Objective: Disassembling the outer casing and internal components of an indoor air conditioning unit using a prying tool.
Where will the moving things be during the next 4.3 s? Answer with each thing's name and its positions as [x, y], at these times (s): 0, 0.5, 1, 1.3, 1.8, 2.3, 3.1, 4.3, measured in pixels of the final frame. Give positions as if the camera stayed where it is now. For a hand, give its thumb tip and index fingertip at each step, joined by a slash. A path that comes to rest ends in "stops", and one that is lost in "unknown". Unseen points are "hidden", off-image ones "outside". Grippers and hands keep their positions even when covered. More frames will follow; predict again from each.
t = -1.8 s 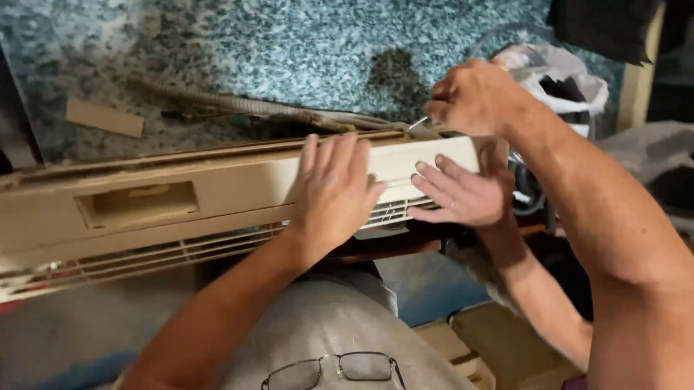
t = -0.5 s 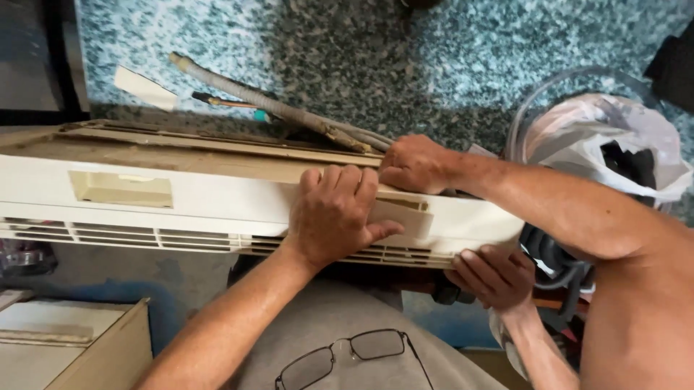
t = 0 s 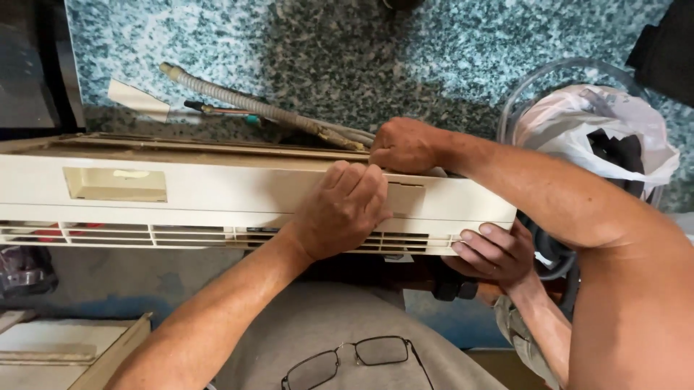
thin metal prying tool: hidden hidden hidden hidden [408, 210] [398, 236] [404, 223] [389, 196]
left hand: [392, 202]/[382, 181] [390, 206]/[379, 190] [388, 215]/[379, 194] [393, 202]/[380, 178] [375, 213]/[384, 180] [359, 206]/[356, 165] [366, 213]/[366, 176] [359, 175]/[355, 172]
right hand: [367, 158]/[394, 165] [353, 164]/[379, 183] [354, 165]/[387, 165] [371, 136]/[409, 140] [401, 220]/[400, 176] [393, 218]/[399, 179] [390, 216]/[398, 180] [377, 212]/[399, 182]

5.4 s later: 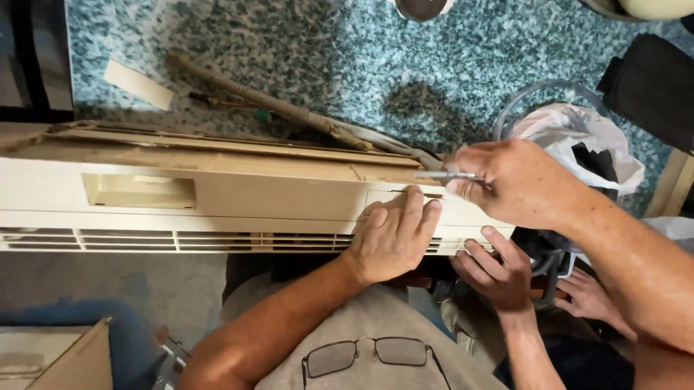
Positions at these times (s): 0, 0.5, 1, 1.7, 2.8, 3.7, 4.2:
thin metal prying tool: [450, 175] [426, 186] [417, 187] [420, 184] [453, 123] [397, 290] [307, 293]
small cream rectangular cover plate: [399, 204] [399, 204] [392, 201] [395, 200] [404, 199] [233, 124] [185, 65]
left hand: [426, 222]/[432, 204] [425, 222]/[431, 206] [424, 217]/[427, 202] [424, 223]/[430, 203] [427, 199]/[430, 209] [232, 110]/[221, 111] [181, 58]/[186, 40]
right hand: [446, 190]/[446, 180] [420, 192]/[449, 191] [427, 186]/[445, 187] [428, 189]/[457, 188] [469, 134]/[473, 151] [385, 304]/[381, 297] [301, 314]/[299, 299]

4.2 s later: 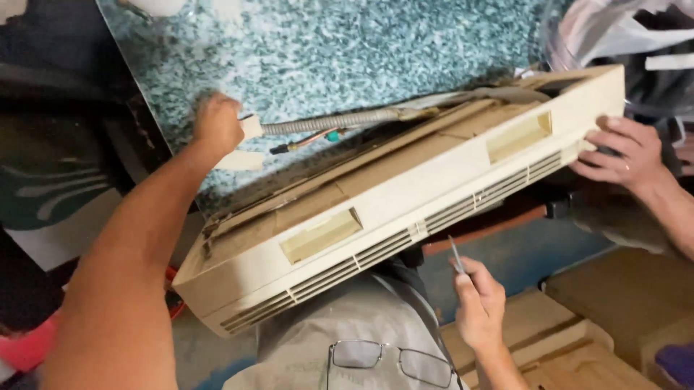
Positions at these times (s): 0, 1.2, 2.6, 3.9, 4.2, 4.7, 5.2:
cream air conditioner indoor unit: [412, 190] [400, 189] [408, 181] [411, 183] [405, 183] [394, 188] [386, 198]
thin metal prying tool: [457, 258] [402, 218] [385, 208] [411, 203] [378, 238] [301, 258] [298, 259]
small cream rectangular cover plate: [247, 128] [226, 131] stops
left hand: [239, 124]/[235, 108] [316, 206]/[302, 202] [322, 192]/[297, 193] [218, 213]/[210, 230] [218, 215]/[202, 234] [228, 212]/[214, 223] [234, 223]/[215, 232]
right hand: [463, 275]/[451, 266] [418, 234]/[421, 227] [403, 181]/[406, 199] [413, 215]/[411, 208] [388, 250]/[387, 241] [305, 265]/[305, 263] [297, 263]/[296, 260]

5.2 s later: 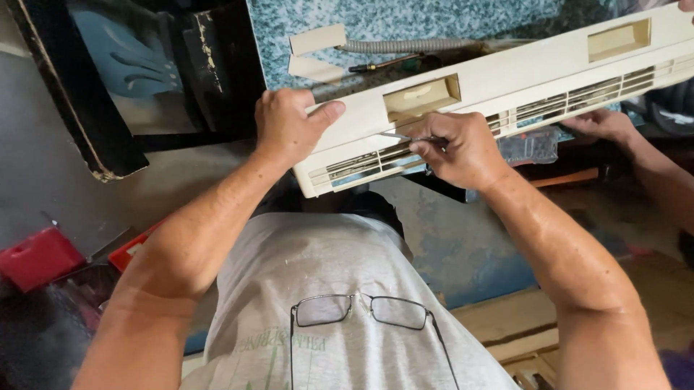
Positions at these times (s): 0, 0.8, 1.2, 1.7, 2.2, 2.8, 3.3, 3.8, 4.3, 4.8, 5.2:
cream air conditioner indoor unit: [510, 85] [501, 83] [502, 81] [477, 107] [495, 82] [494, 77] [512, 81] [505, 101] [503, 81] [453, 82] [442, 71]
thin metal prying tool: [410, 138] [395, 129] [388, 124] [381, 117] [384, 118] [410, 179] [403, 192] [409, 171] [420, 167] [431, 162] [422, 160]
left hand: [338, 106]/[312, 118] [346, 92]/[302, 113] [347, 93]/[308, 115] [354, 92]/[305, 109] [355, 90]/[304, 103] [345, 90]/[310, 106] [340, 64]/[295, 84] [339, 68]/[286, 81] [306, 124]/[303, 86] [311, 142]/[297, 97] [290, 135]/[303, 133]
right hand: [408, 142]/[408, 139] [406, 125]/[401, 129] [402, 114]/[393, 120] [390, 112]/[394, 110] [393, 108]/[393, 109] [416, 191]/[418, 180] [388, 202]/[393, 205] [384, 157]/[374, 169] [403, 155]/[402, 164] [412, 167]/[426, 188] [407, 164]/[412, 174]

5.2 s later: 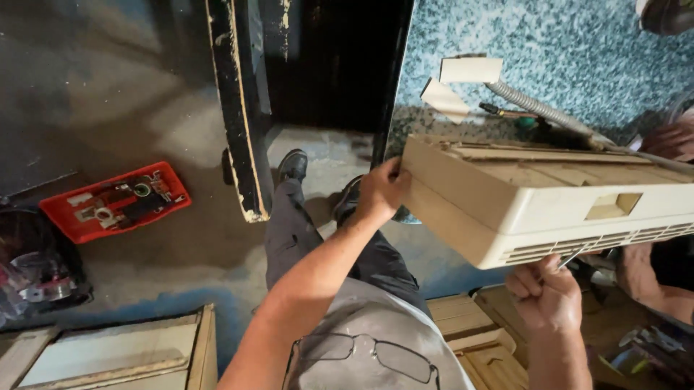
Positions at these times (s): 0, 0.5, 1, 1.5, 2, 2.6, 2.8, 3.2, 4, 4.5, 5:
cream air conditioner indoor unit: [645, 200] [632, 181] [617, 195] [596, 187] [607, 180] [661, 202] [592, 194] [455, 154] [522, 159] [563, 165] [633, 175]
thin metal prying tool: [568, 258] [562, 268] [553, 309] [558, 290] [563, 268] [636, 273] [654, 274] outside outside hidden hidden
left hand: [407, 171]/[409, 165] [406, 182]/[400, 170] [414, 175]/[403, 163] [411, 169]/[401, 160] [409, 175]/[396, 162] [471, 245]/[436, 158] [406, 232]/[394, 207] [330, 228]/[320, 230] [264, 194]/[276, 205] [350, 182]/[349, 162] [455, 206]/[439, 169]
right hand: [550, 255]/[546, 263] [539, 271]/[540, 276] [528, 312]/[523, 293] [535, 308]/[531, 295] [538, 277]/[529, 268] [557, 266]/[532, 271] [639, 257]/[618, 251] [689, 216]/[689, 211] outside [690, 202]/[690, 196] [644, 204]/[653, 190]

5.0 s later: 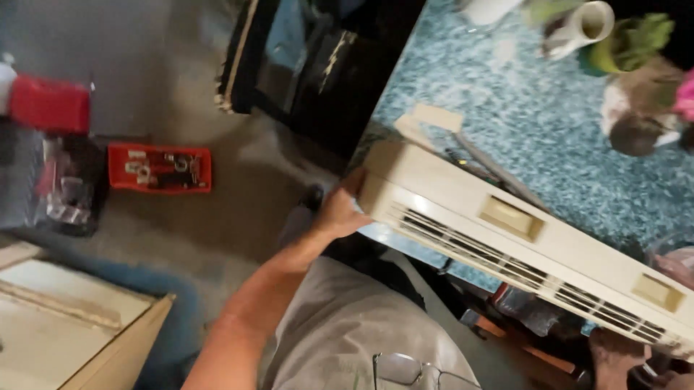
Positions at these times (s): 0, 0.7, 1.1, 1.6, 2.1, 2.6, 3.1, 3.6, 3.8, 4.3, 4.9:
cream air conditioner indoor unit: [564, 255] [537, 240] [544, 239] [565, 242] [545, 237] [592, 255] [653, 314] [665, 305] [629, 283] [625, 279] [632, 286]
thin metal prying tool: hidden hidden [623, 322] [686, 369] [673, 359] [661, 349] [651, 341] [679, 370] [687, 366] hidden hidden
left hand: [374, 211]/[367, 171] [369, 227]/[361, 174] [365, 232]/[361, 172] [379, 198]/[371, 160] [458, 211]/[442, 162] [548, 223]/[507, 164] [681, 315]/[649, 281] [661, 304]/[638, 285] [623, 283]/[615, 247] [617, 290]/[608, 250] [628, 299]/[617, 259]
right hand: [606, 324]/[616, 310] [590, 290]/[585, 283] [598, 301]/[587, 297] [673, 352]/[666, 348] [672, 316]/[654, 312] [671, 326]/[645, 313] [664, 340]/[648, 318] [676, 361]/[677, 354] [690, 366]/[682, 362] [647, 309]/[647, 324] [663, 316]/[657, 325]

